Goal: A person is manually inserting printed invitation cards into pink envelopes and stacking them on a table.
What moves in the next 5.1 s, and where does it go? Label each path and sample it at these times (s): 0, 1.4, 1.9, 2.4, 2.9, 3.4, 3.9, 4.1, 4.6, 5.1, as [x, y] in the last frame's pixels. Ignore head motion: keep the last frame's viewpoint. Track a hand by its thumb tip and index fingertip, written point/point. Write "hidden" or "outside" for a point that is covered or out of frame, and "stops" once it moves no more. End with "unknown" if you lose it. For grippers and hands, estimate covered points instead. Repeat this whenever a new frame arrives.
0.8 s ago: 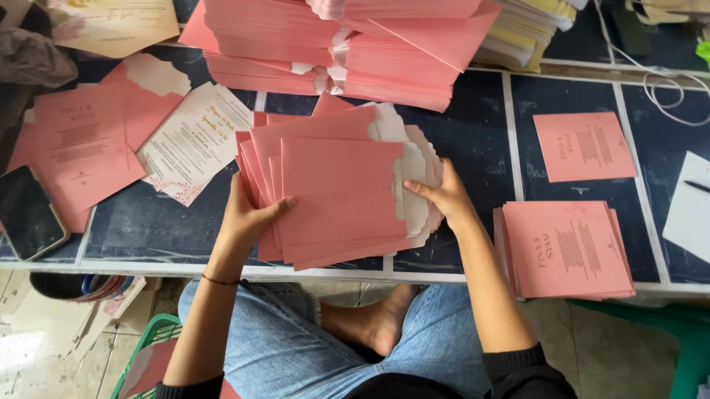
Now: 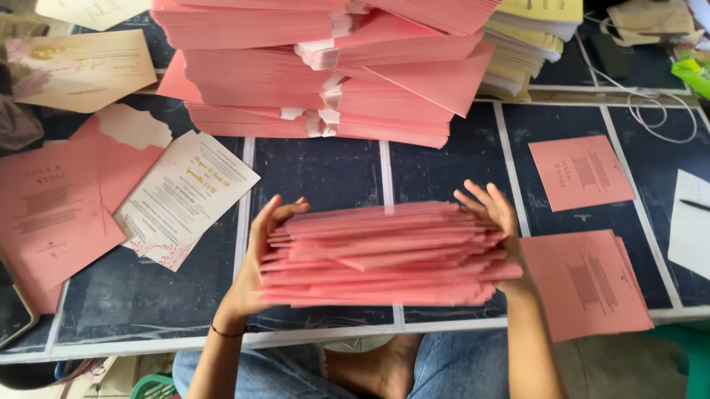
stack of pink envelopes: [383, 255] [373, 232] [381, 233] [389, 224] [372, 226] [380, 247] [380, 244] [378, 243] [400, 233] [558, 165]
left hand: [304, 304]/[279, 196] [340, 287]/[294, 188] [352, 289]/[299, 193] [345, 282]/[292, 191] [338, 278]/[271, 180] [347, 324]/[285, 207] [340, 281]/[302, 216] [349, 293]/[305, 229] [369, 286]/[343, 241] [529, 188]/[487, 180]
right hand: [470, 260]/[490, 188] [352, 229]/[365, 131] [374, 265]/[372, 179] [330, 282]/[322, 193] [488, 188]/[440, 154] [427, 262]/[456, 205] [437, 254]/[455, 217] [430, 263]/[439, 221] [456, 262]/[469, 234] [611, 180]/[609, 161]

